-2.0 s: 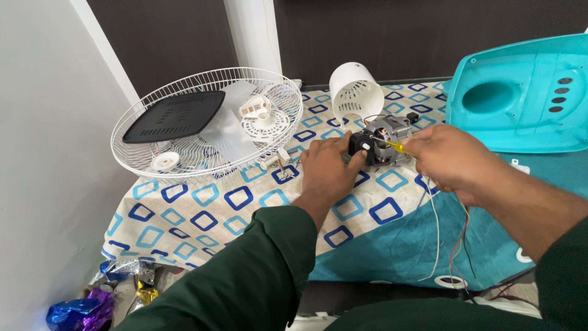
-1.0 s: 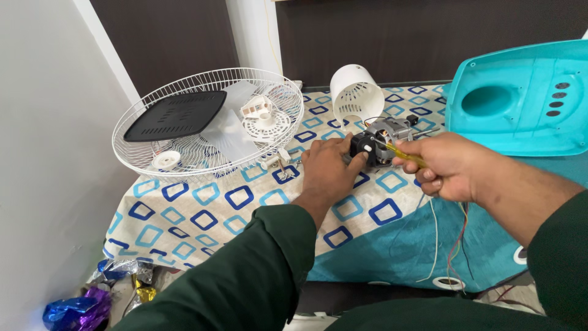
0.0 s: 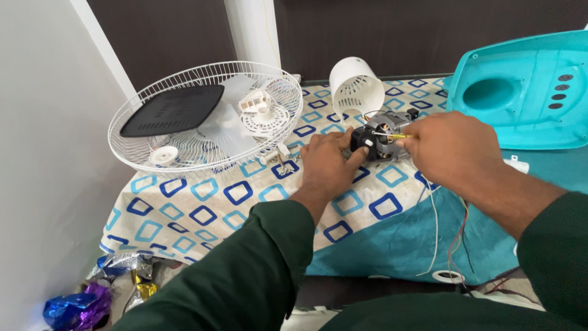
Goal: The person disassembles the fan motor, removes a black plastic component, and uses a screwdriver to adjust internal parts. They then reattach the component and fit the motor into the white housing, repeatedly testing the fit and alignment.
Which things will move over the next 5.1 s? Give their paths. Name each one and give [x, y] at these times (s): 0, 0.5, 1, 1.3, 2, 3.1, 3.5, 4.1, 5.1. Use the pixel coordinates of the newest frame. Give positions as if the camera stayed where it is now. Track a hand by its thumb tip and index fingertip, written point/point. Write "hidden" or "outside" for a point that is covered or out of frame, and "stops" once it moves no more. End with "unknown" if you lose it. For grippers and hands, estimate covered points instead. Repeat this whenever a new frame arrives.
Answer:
yellow-handled screwdriver: [402, 137] [402, 151] [396, 130] [398, 139] [394, 138] [404, 164] [377, 163] [311, 181] [324, 135]
left hand: [365, 153]/[352, 132] [365, 155]/[353, 132] [364, 151]/[351, 129] [364, 155]/[354, 130] [364, 153]/[351, 127] [363, 145]/[346, 122] [345, 134]/[334, 125] [318, 171]/[325, 182] [318, 145]/[311, 130]
right hand: [404, 143]/[409, 140] [406, 137]/[396, 157] [400, 139]/[408, 133] [399, 133]/[411, 148] [392, 143]/[393, 145] [409, 158]/[395, 165] [378, 178]/[383, 166] [333, 198]/[317, 175] [362, 189]/[357, 191]

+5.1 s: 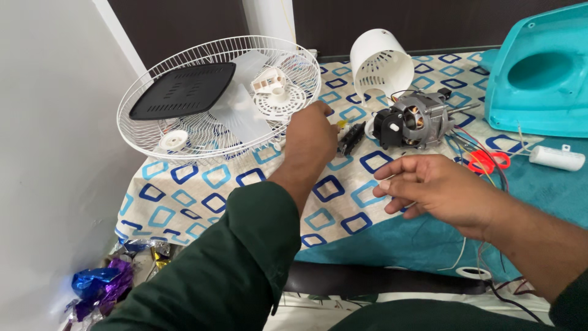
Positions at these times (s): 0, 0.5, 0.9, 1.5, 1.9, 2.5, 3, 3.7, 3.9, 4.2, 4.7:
metal fan motor with wires: [415, 120] [415, 120] [409, 123] [415, 123] [415, 122] [418, 90] [447, 82] [476, 86] [485, 85] [491, 90] [506, 66]
left hand: [334, 130]/[326, 113] [388, 142]/[368, 100] [378, 147]/[349, 107] [386, 153]/[369, 129] [380, 147]/[370, 126] [368, 69]/[374, 87] [410, 94]/[413, 112] [429, 119]/[424, 138] [424, 107]/[429, 127] [406, 134]/[409, 126] [442, 134]/[447, 126]
right hand: [382, 181]/[376, 182] [416, 167]/[411, 170] [435, 155]/[446, 95] [428, 162]/[428, 84] [421, 165]/[425, 97] [419, 108]/[428, 98] [468, 64]/[447, 98] [506, 58]/[476, 106] [515, 58]/[487, 108] [527, 59]/[498, 114] [564, 29]/[483, 81]

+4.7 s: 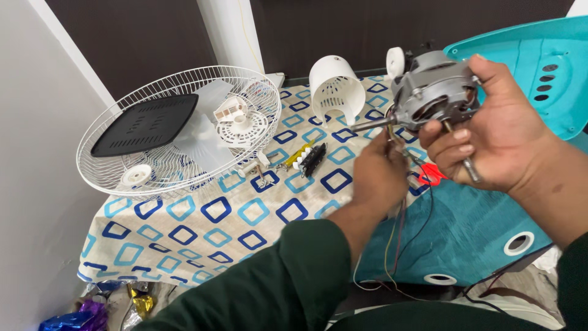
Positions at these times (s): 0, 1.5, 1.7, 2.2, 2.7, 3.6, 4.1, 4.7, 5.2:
metal fan motor with wires: [435, 92] [395, 109] [382, 105] [348, 125] [348, 135] [345, 137] [364, 127] [366, 140] [365, 140]
left hand: [396, 152]/[401, 144] [403, 154]/[394, 175] [394, 155]/[392, 176] [373, 147]/[377, 168] [368, 157]/[376, 180] [362, 165]/[365, 175] [384, 178]/[378, 192] [341, 108]/[338, 108] [331, 106]/[330, 118]
right hand: [476, 59]/[421, 105] [393, 100]/[386, 114] [396, 94]/[382, 105] [377, 121]/[374, 121] [367, 134]/[366, 142] [363, 126]/[365, 145] [375, 126]/[363, 135] [371, 139]/[363, 143] [368, 137]/[361, 143]

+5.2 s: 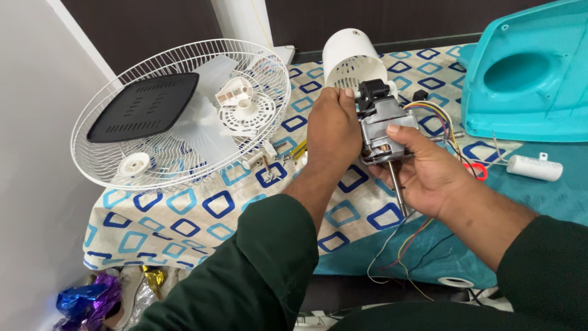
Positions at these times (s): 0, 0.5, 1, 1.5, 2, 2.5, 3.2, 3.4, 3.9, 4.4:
metal fan motor with wires: [386, 130] [386, 129] [385, 129] [386, 128] [389, 127] [404, 116] [414, 115] [415, 112] [408, 135] [407, 134]
white plastic motor housing: [353, 60] [353, 60] [353, 60] [353, 60] [356, 57] [358, 53] [364, 34] [376, 44] [385, 69] [364, 103]
left hand: [349, 89]/[346, 102] [354, 91]/[350, 91] [353, 88]/[351, 105] [353, 86]/[349, 94] [334, 82]/[321, 59] [344, 66]/[318, 43] [342, 90]/[313, 45] [361, 110]/[325, 60] [302, 74]/[340, 74] [346, 80]/[358, 102]
right hand: [390, 128]/[380, 132] [390, 125]/[380, 131] [389, 126]/[380, 132] [392, 126]/[384, 130] [406, 114]/[384, 128] [438, 96]/[384, 123] [457, 91]/[391, 110] [462, 81]/[391, 103] [436, 99]/[388, 110] [406, 137]/[391, 133]

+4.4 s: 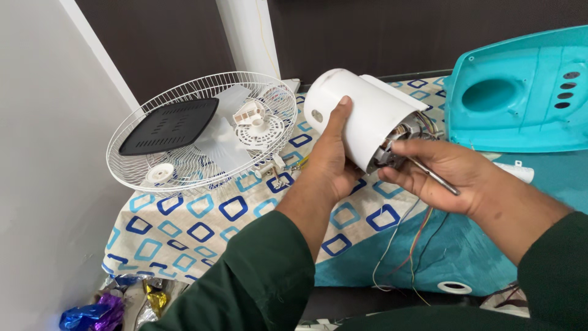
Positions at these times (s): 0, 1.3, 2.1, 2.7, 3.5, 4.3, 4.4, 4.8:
metal fan motor with wires: [397, 143] [402, 149] [407, 148] [411, 148] [395, 156] hidden hidden hidden
white plastic motor housing: [360, 115] [367, 128] [381, 129] [379, 131] [371, 133] [365, 132] [364, 132] [363, 139]
small white plastic knob: [264, 169] [264, 169] [264, 169] [264, 169] [264, 169] [264, 169] [264, 169] [269, 180]
left hand: [345, 98]/[355, 120] [358, 110]/[362, 131] [378, 111]/[369, 134] [374, 105]/[368, 136] [368, 107]/[365, 137] [327, 138]/[327, 154] [306, 152]/[304, 154] [276, 177]/[272, 176]
right hand: [396, 143]/[383, 144] [395, 155]/[399, 165] [410, 153]/[405, 153] [412, 145]/[413, 151] [388, 126]/[394, 154] [397, 114]/[383, 156] stops

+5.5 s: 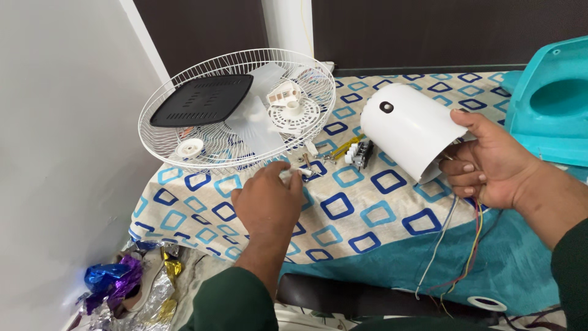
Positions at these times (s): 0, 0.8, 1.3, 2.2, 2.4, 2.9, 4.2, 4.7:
metal fan motor with wires: hidden [451, 152] [445, 153] [440, 150] [437, 152] [436, 153] [426, 150] [422, 151]
small white plastic knob: [292, 173] [301, 173] [333, 129] [372, 111] [371, 111] [374, 108] [368, 113] [369, 114]
left hand: [295, 174]/[284, 165] [296, 176]/[291, 170] [337, 135]/[330, 132] [356, 107]/[368, 112] [359, 103]/[367, 110] [366, 94]/[364, 99] [365, 114]/[364, 95] [366, 109]/[360, 119]
right hand: [454, 111]/[434, 155] [454, 112]/[430, 155] [458, 99]/[437, 147] [460, 97]/[430, 151] [460, 97]/[428, 151] [457, 99]/[428, 151] [459, 98]/[431, 156] [444, 103]/[423, 153]

